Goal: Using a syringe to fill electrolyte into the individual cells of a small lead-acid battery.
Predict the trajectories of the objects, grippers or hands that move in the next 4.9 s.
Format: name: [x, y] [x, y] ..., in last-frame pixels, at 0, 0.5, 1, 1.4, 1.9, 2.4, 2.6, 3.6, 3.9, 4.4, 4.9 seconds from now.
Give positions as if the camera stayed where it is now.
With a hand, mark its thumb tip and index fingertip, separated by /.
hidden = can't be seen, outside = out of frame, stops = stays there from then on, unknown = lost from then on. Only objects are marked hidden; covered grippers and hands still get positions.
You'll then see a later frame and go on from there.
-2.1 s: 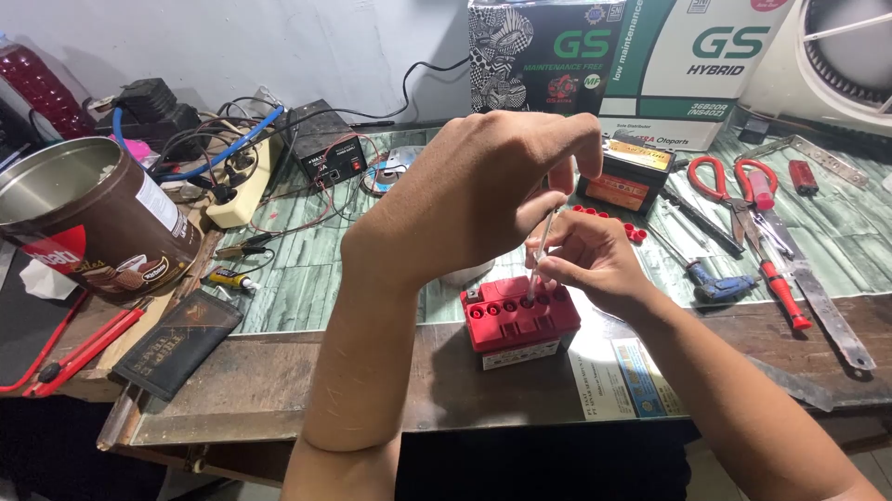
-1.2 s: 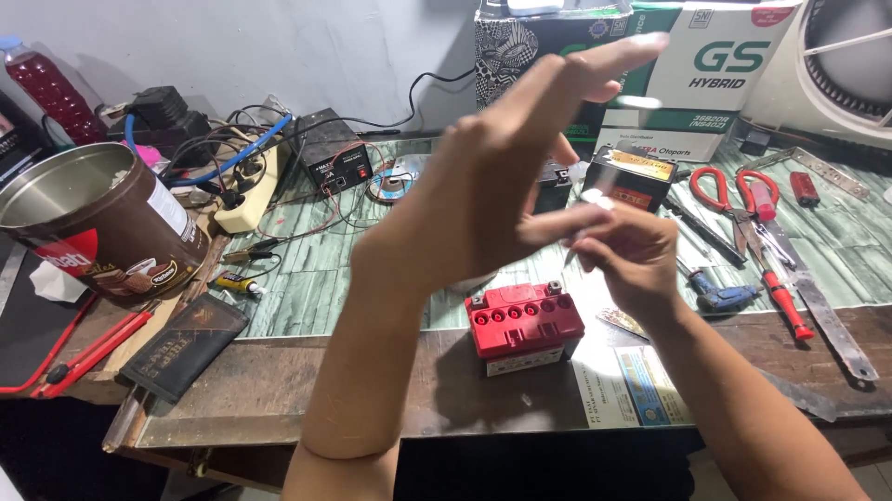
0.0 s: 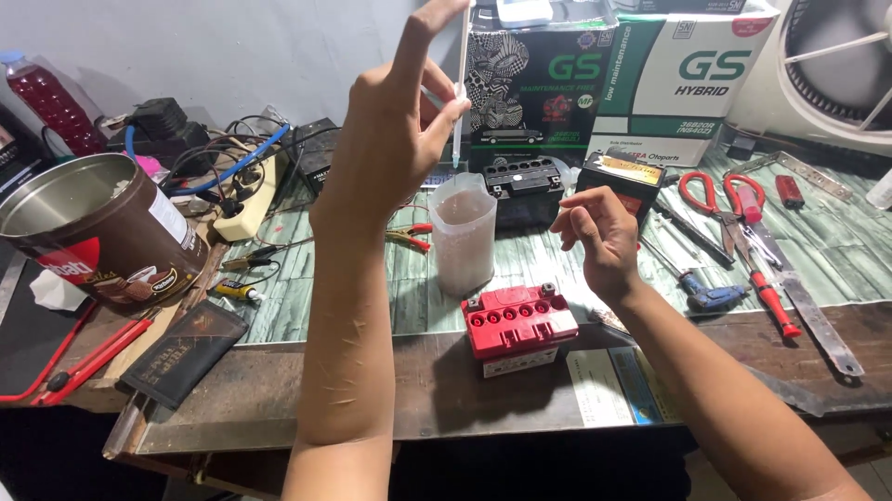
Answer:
thin clear plastic syringe: [460, 100] [458, 104] [460, 114] [466, 131] [526, 132] [562, 205] [565, 224] [545, 277] [550, 277] [554, 270] [550, 269]
left hand: [473, 106]/[457, 6] [468, 104]/[460, 38] [469, 98]/[456, 65] [477, 110]/[460, 103] [531, 130]/[531, 113] [550, 202]/[564, 174] [559, 201]/[560, 180] [555, 265]/[538, 255] [557, 262]/[555, 249] [553, 260]/[590, 225] [547, 260]/[591, 227]
right hand: [577, 210]/[565, 209] [569, 210]/[549, 224] [559, 216]/[544, 232] [553, 218]/[542, 234] [562, 221]/[551, 215] [569, 241]/[566, 236] [559, 247]/[561, 243] [540, 295]/[559, 298] [536, 289]/[529, 268] [553, 273]/[553, 258] [549, 272]/[539, 255]

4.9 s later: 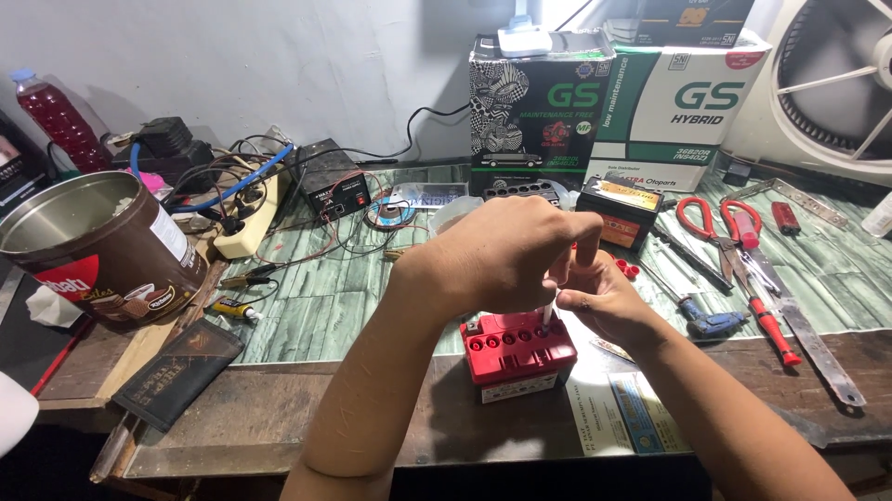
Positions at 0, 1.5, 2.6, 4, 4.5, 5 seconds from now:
thin clear plastic syringe: [549, 296] [550, 305] [555, 286] [505, 124] [490, 128] [499, 139]
left hand: [546, 288]/[590, 256] [551, 267]/[579, 246] [587, 272]/[592, 242] [502, 138]/[541, 31] [540, 148]/[501, 35] [520, 138]/[517, 81]
right hand: [548, 299]/[538, 282] [556, 305]/[529, 276] [565, 305]/[534, 289] [501, 130]/[479, 135] [506, 105]/[479, 136] [505, 114]/[491, 146]

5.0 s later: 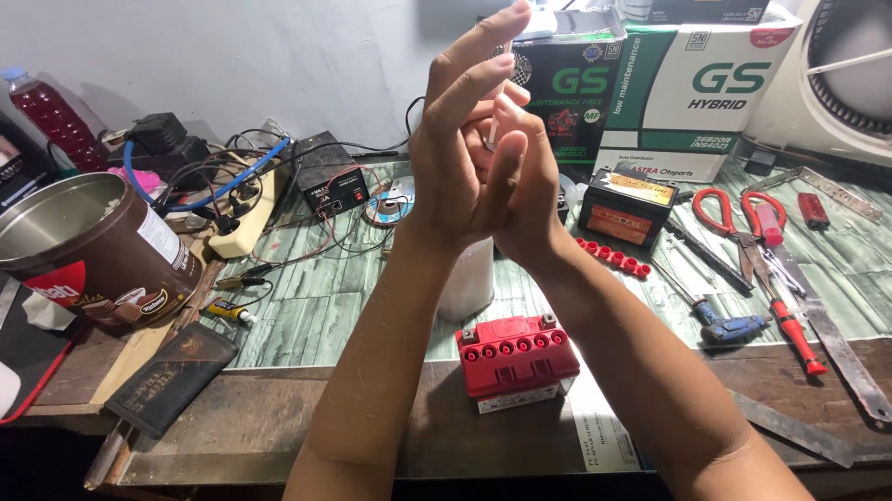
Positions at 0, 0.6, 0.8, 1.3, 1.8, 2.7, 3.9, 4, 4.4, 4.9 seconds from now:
thin clear plastic syringe: [492, 136] [504, 140] [506, 141] [509, 140] [526, 129] [571, 108] [795, 226] [748, 230] [703, 255] [666, 261]
left hand: [514, 137]/[509, 71] [507, 178]/[512, 85] [509, 179]/[518, 88] [503, 180]/[511, 91] [512, 169]/[536, 94] [520, 172]/[548, 75] [207, 109]/[274, 117] [276, 132]/[325, 130] [447, 188]/[446, 149] [410, 148]/[411, 157]
right hand: [500, 106]/[485, 142] [565, 69]/[510, 158] [557, 63]/[515, 159] [550, 65]/[522, 161] [580, 57]/[533, 151] [649, 37]/[580, 135] [832, 215]/[767, 252] [758, 225]/[727, 259] [715, 263]/[697, 282] [666, 272]/[662, 279]

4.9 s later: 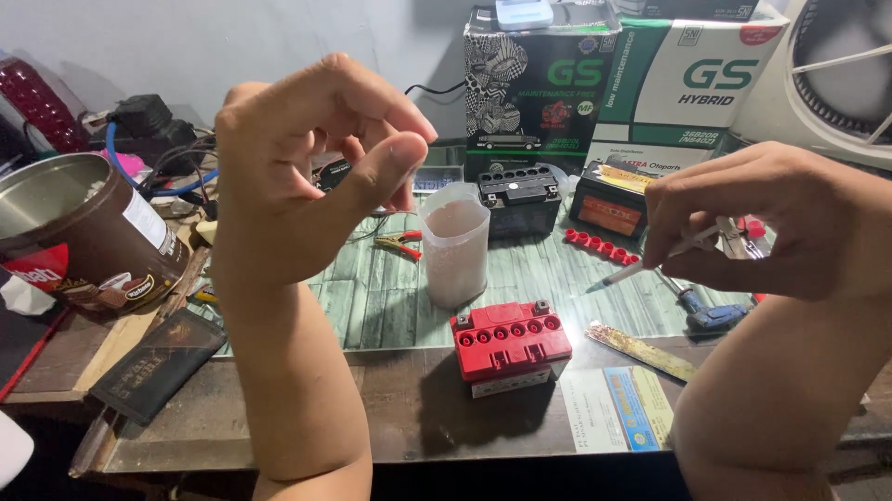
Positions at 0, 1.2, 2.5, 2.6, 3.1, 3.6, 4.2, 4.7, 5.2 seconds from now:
thin clear plastic syringe: [662, 255] [540, 277] [544, 292] [543, 298] [538, 299] [540, 296] [539, 307] stops
left hand: [418, 134]/[417, 144] [429, 165]/[420, 179] [536, 288]/[541, 266] [539, 293]/[539, 281] [546, 294]/[547, 268] [539, 283]/[537, 265] [542, 293]/[541, 284] stops
right hand: [662, 265]/[658, 272] [546, 270]/[555, 277] [567, 271]/[574, 274] [570, 273]/[574, 280] [560, 272]/[558, 274] [540, 268]/[553, 267] [538, 294]/[555, 279] [552, 274]/[558, 266] [546, 286]/[564, 279]

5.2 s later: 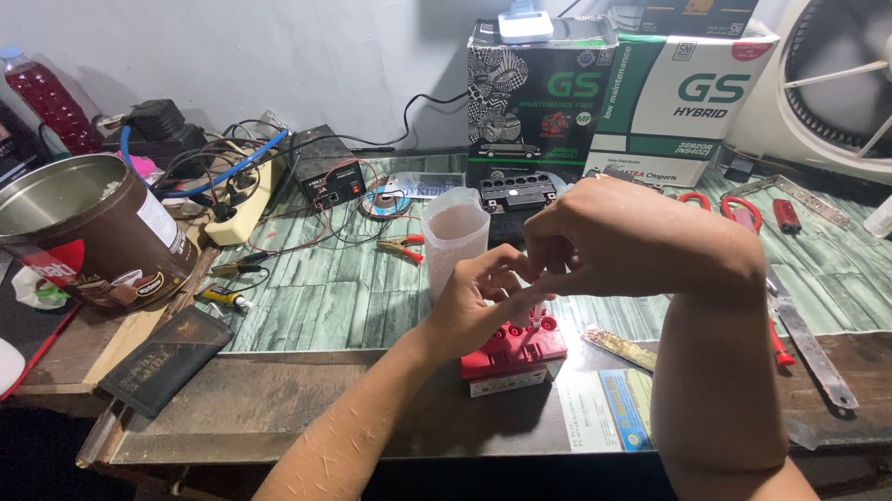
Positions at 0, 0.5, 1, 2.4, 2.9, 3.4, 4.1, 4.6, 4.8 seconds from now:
right hand: [542, 285]/[559, 278] [538, 269]/[568, 262] [540, 276]/[560, 258] [562, 257]/[568, 255] [564, 263]/[571, 249] [562, 257]/[569, 246] [562, 257]/[567, 240] [553, 260]/[568, 238] [552, 254]/[560, 243]

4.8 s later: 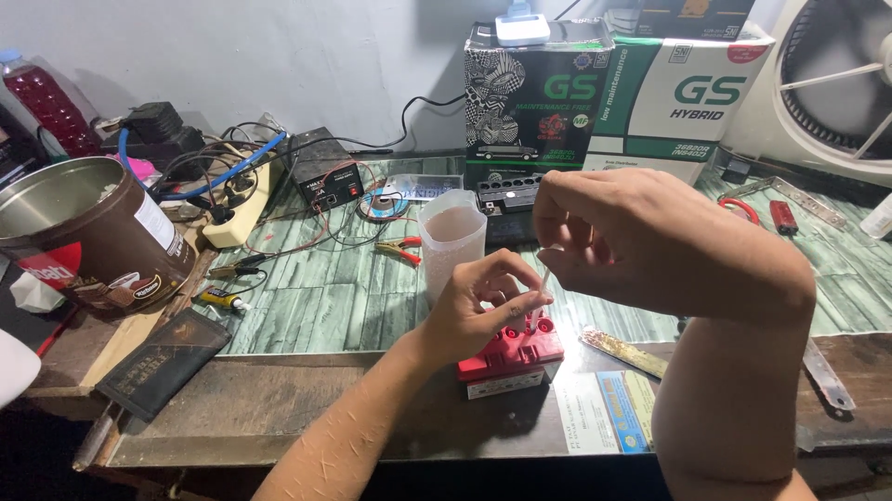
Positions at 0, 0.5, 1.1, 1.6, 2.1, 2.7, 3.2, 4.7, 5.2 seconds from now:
thin clear plastic syringe: [539, 295] [529, 272] [426, 83] [431, 128] [439, 114] [463, 129] [462, 132] [460, 143] [457, 158]
left hand: [543, 301]/[538, 289] [532, 285]/[521, 270] [431, 69]/outside [439, 130]/[421, 10] [449, 111]/[415, 1] [471, 145]/[459, 20] [454, 140]/[452, 25] [438, 125]/[454, 60] [439, 133]/[438, 114]
right hand: [549, 255]/[556, 245] [531, 262]/[542, 236] [530, 206]/[552, 156] [517, 209]/[542, 168] [521, 207]/[543, 169] [467, 153]/[480, 164] [458, 155]/[476, 165] [458, 155]/[476, 164] [470, 164]/[472, 165]

